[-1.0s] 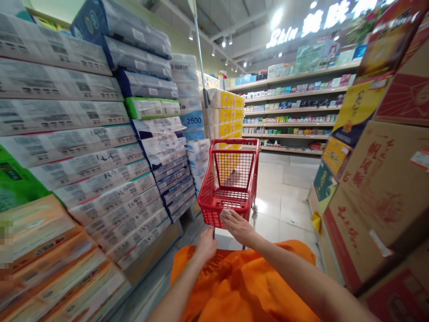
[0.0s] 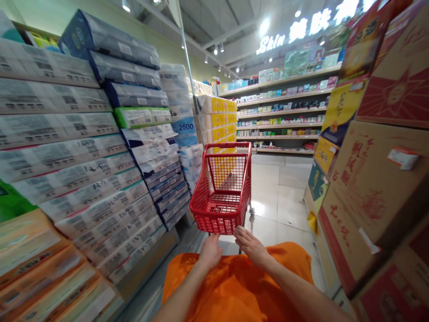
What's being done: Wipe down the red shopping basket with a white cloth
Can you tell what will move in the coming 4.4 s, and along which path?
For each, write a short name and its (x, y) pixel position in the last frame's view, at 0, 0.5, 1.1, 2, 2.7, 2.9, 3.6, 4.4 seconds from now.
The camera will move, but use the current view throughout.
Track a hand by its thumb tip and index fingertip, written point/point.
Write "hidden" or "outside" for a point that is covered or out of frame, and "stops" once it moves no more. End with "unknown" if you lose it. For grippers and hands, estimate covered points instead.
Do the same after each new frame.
red shopping cart: (222, 192) (222, 192) (229, 192) (233, 194) (234, 194) (235, 194) (234, 203) (225, 206)
white cloth: (239, 233) (237, 220) (253, 205) (266, 205) (251, 216) (255, 217) (283, 202) (215, 197)
left hand: (216, 248)/(221, 237) (206, 224)/(209, 211) (216, 230)/(217, 211) (230, 231)/(234, 212) (233, 222)/(238, 206) (231, 220)/(236, 202) (211, 207)/(215, 188) (202, 217)/(205, 196)
right hand: (238, 240)/(231, 234) (241, 232)/(231, 225) (252, 210)/(244, 202) (266, 210)/(257, 203) (256, 222)/(247, 214) (257, 223)/(250, 214) (282, 202)/(276, 200) (219, 198)/(215, 196)

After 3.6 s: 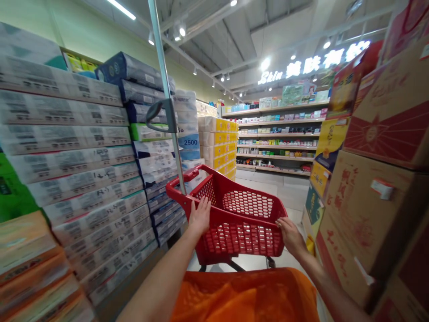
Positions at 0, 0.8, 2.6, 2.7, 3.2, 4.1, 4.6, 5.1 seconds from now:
red shopping cart: (231, 219) (223, 222) hidden hidden (205, 210) (223, 219) (223, 220) (229, 225)
white cloth: (280, 223) (214, 212) hidden hidden (208, 216) (223, 213) (247, 217) (269, 220)
left hand: (209, 222)/(214, 203) (199, 231)/(204, 210) outside outside outside (196, 219)/(199, 205) (198, 224)/(201, 207) (200, 228)/(200, 208)
right hand: (278, 223)/(272, 220) (218, 214)/(213, 211) unknown

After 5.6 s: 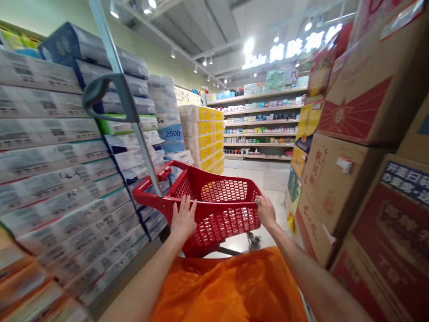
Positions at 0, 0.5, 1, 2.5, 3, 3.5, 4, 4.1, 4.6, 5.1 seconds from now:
white cloth: (258, 200) (242, 200) (213, 202) (143, 171) (168, 224) (184, 208) (203, 206) (211, 209) (235, 218) (246, 217)
left hand: (191, 221)/(195, 200) (192, 222)/(196, 200) (194, 222)/(197, 201) (146, 219)/(149, 196) (146, 226)/(151, 203) (167, 232)/(172, 210) (189, 233)/(195, 213) (194, 233)/(200, 213) (215, 233)/(220, 215) (225, 232)/(230, 213)
right hand: (254, 201)/(250, 198) (244, 203)/(239, 197) (220, 205)/(215, 198) (146, 179)/(138, 176) (170, 232)/(163, 230) (187, 221)/(179, 217) (207, 219)/(199, 214) (213, 219)/(205, 214) (237, 225)/(228, 220) (248, 222)/(240, 216)

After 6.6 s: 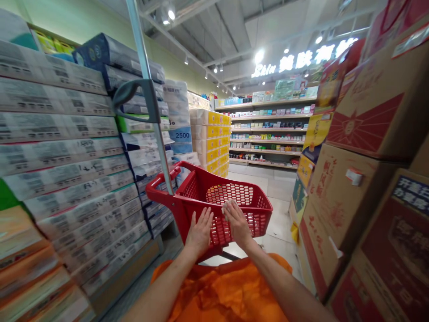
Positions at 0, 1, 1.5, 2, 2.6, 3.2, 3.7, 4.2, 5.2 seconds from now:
white cloth: (227, 209) (203, 226) (178, 231) (213, 203) (213, 206) (252, 207) (248, 207) (240, 206) (230, 205)
left hand: (209, 233)/(213, 214) (181, 238)/(186, 217) (159, 240)/(162, 218) (179, 216)/(184, 197) (196, 219)/(199, 201) (201, 221)/(203, 202) (202, 222)/(204, 202) (202, 223)/(204, 203) (175, 211)/(175, 193)
right hand: (233, 223)/(224, 214) (204, 229)/(194, 225) (176, 234)/(170, 230) (210, 206)/(203, 200) (222, 209)/(215, 203) (256, 209)/(249, 204) (251, 210)/(245, 204) (244, 210)/(237, 203) (227, 206)/(223, 202)

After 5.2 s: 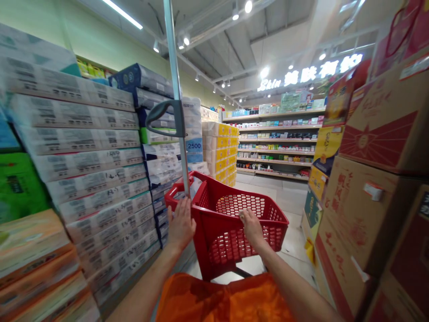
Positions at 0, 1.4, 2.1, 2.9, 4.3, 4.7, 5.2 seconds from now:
red shopping cart: (231, 224) (232, 227) (234, 221) (241, 214) (230, 217) (219, 220) (225, 217)
white cloth: (243, 215) (184, 169) (223, 212) (247, 202) (239, 211) (241, 210) (251, 207)
left hand: (191, 218)/(190, 200) (180, 214)/(181, 200) (205, 213)/(202, 205) (232, 212)/(230, 200) (236, 206)/(239, 202) (242, 206)/(240, 202) (251, 205)/(249, 203)
right hand: (240, 216)/(236, 212) (186, 183)/(177, 178) (224, 217)/(219, 207) (252, 206)/(246, 196) (262, 201)/(257, 193) (249, 205)/(244, 194) (261, 203)/(261, 188)

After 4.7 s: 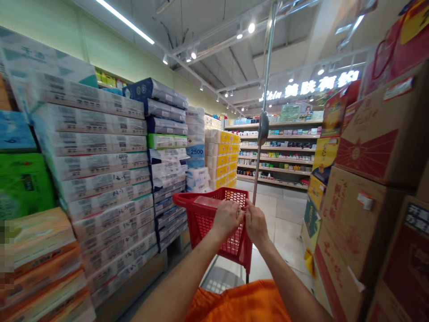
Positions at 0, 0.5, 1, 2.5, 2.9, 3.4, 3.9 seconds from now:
red shopping cart: (219, 224) (224, 221) (229, 222) (237, 217) (238, 217) stops
white cloth: (239, 215) (249, 213) (256, 213) (207, 201) (206, 200) (214, 200) (221, 200)
left hand: (240, 211)/(239, 208) (249, 210)/(247, 209) (253, 210)/(253, 208) (206, 197)/(208, 198) (209, 198)/(210, 195) (216, 199)/(216, 192) (226, 199)/(227, 193)
right hand: (247, 211)/(243, 200) (259, 209)/(259, 195) (263, 210)/(265, 194) (253, 206)/(249, 203) (252, 207)/(249, 202) (264, 208)/(260, 203) (265, 211)/(259, 205)

